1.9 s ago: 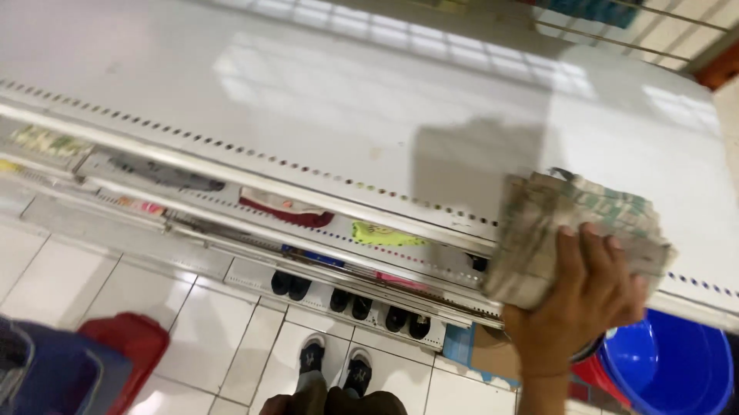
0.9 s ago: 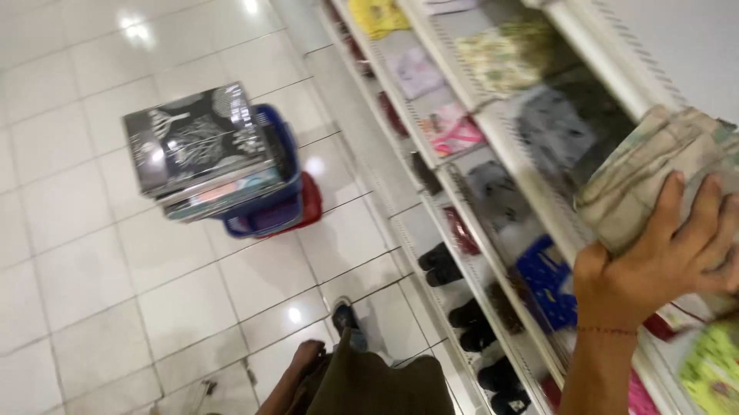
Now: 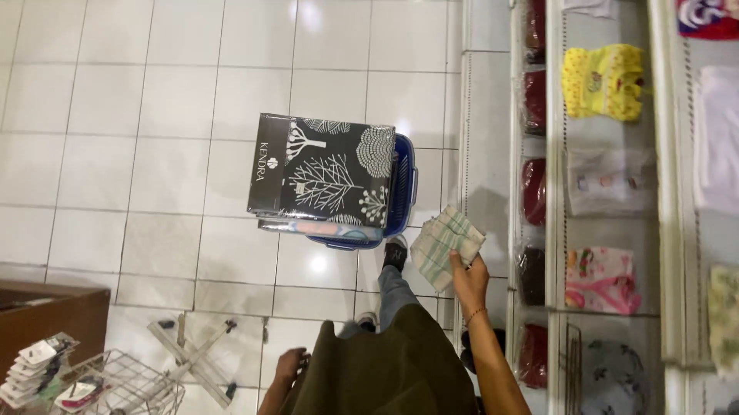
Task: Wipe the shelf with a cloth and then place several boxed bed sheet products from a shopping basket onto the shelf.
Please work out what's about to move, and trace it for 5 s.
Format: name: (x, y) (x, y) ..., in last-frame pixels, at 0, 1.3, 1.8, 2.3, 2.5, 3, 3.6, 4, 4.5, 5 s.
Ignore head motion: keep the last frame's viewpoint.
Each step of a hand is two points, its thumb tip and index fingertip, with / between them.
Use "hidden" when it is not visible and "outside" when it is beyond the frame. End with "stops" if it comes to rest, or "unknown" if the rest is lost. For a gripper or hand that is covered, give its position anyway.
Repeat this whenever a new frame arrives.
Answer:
green-checked cleaning cloth: (446, 246) (399, 195) (452, 206) stops
black tree-print bed sheet pack: (322, 169) (322, 169) (322, 169) (322, 169) (322, 169) (322, 169) (372, 190) (371, 193) (370, 193) (377, 199)
left hand: (305, 346)/(310, 346) (293, 297)/(300, 291) (272, 281)/(274, 274) (234, 247)/(231, 241) (278, 205)/(276, 185) (439, 248)/(461, 242) (378, 129)/(378, 110) (382, 125)/(374, 134) (384, 127)/(372, 138) (390, 128)/(374, 143)
right hand: (453, 252)/(456, 248) (402, 205)/(413, 203) (412, 194)/(432, 199) (504, 192)/(472, 175) (506, 208)/(480, 186) (449, 249)/(426, 230) (372, 243)/(369, 243) (367, 232)/(366, 233) (365, 233)/(368, 231) (364, 249)/(371, 247)

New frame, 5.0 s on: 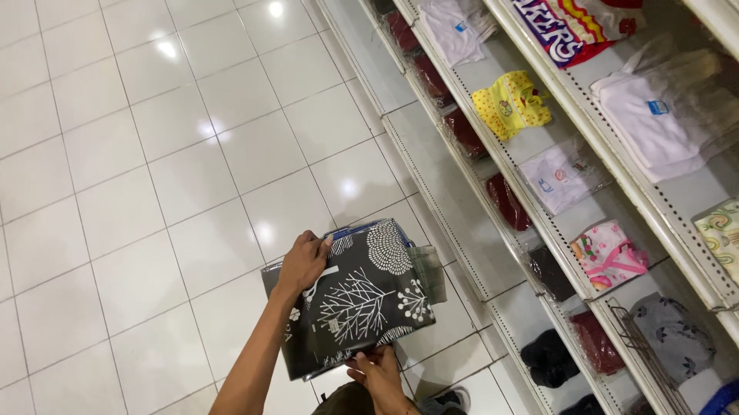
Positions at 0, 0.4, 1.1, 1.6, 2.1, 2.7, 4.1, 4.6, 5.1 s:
black tree-print bed sheet pack: (352, 297) (397, 326) outside hidden hidden hidden hidden hidden hidden
left hand: (330, 238)/(324, 255) (362, 255)/(355, 268) outside outside unknown
right hand: (360, 354)/(366, 348) (401, 383)/(416, 372) outside unknown

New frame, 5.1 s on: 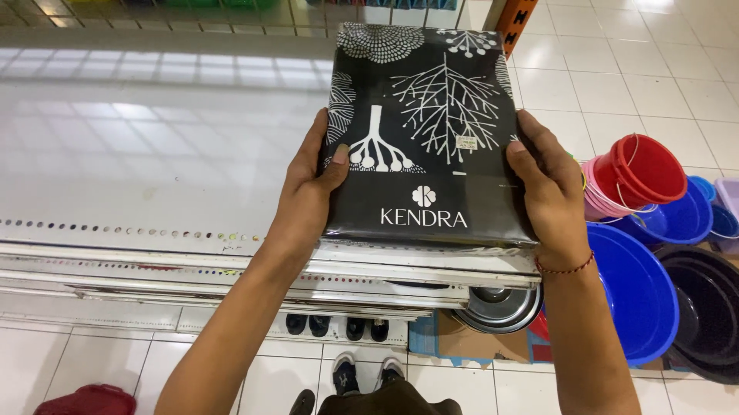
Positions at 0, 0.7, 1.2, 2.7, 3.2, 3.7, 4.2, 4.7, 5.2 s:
black tree-print bed sheet pack: (425, 133) (423, 130) (424, 143) (422, 146) (415, 147) (414, 145) (420, 143) stops
left hand: (343, 147)/(326, 112) (344, 146)/(327, 112) (340, 156)/(337, 130) (327, 141)/(334, 109) (332, 141)/(339, 108) (328, 144)/(336, 111) (324, 145)/(335, 113) (326, 140)/(336, 108) (328, 140)/(334, 110)
right hand: (513, 144)/(516, 116) (515, 145)/(518, 117) (525, 155)/(520, 128) (533, 152)/(517, 121) (521, 155)/(506, 127) (519, 154)/(505, 125) (524, 151)/(510, 125) stops

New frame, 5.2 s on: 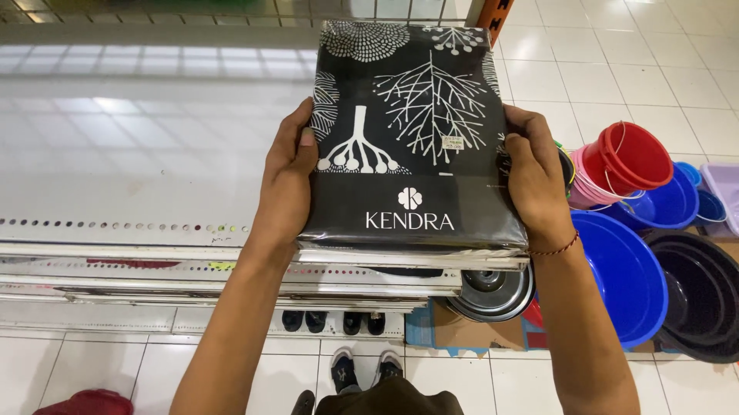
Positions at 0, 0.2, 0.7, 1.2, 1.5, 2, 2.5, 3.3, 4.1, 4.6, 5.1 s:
black tree-print bed sheet pack: (410, 131) (408, 132) (412, 133) (379, 123) stops
left hand: (307, 131)/(314, 100) (305, 129)/(308, 100) (301, 139)/(298, 106) (118, 406)/(148, 390) outside outside outside outside outside outside outside
right hand: (510, 137)/(497, 113) (509, 138)/(497, 113) (518, 129)/(510, 105) (421, 235)/(405, 224) (220, 317)/(213, 315) outside outside outside outside outside outside

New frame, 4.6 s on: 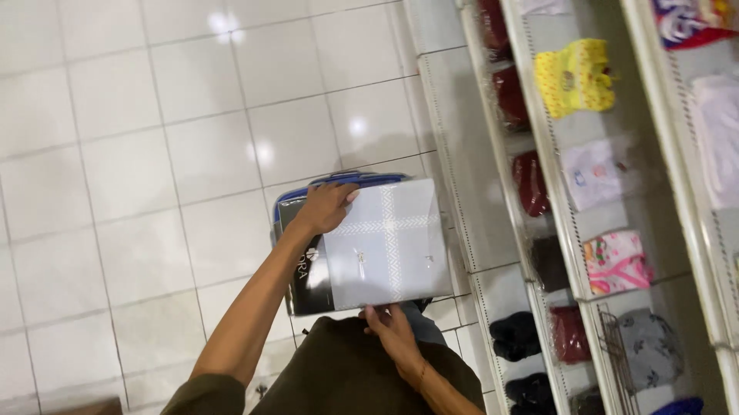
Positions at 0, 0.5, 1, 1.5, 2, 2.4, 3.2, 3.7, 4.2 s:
light grey bed sheet pack: (367, 246) (513, 300) outside outside outside outside outside outside outside
left hand: (347, 201)/(355, 189) (535, 269)/(533, 250) outside outside outside outside outside outside outside
right hand: (367, 306)/(366, 308) (530, 407)/(530, 397) outside outside outside outside outside outside outside

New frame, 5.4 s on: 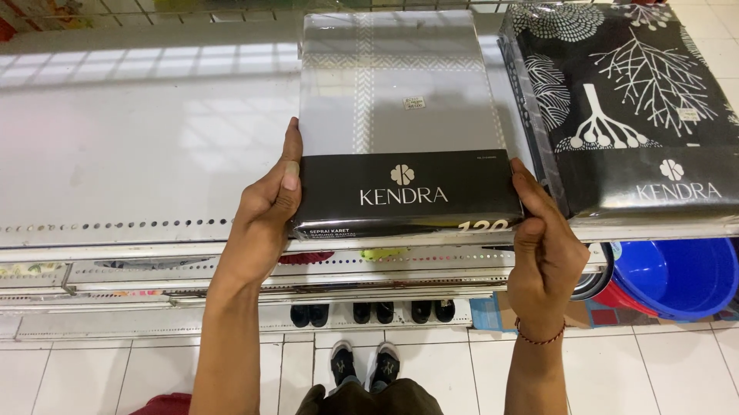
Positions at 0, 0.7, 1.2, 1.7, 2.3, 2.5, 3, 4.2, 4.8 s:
left hand: (296, 169)/(298, 132) (298, 169)/(299, 134) (289, 170)/(294, 135) (198, 329)/(215, 319) outside outside outside outside outside
right hand: (529, 213)/(522, 179) (528, 209)/(517, 183) (508, 214)/(497, 183) (329, 322)/(322, 319) outside outside outside outside outside

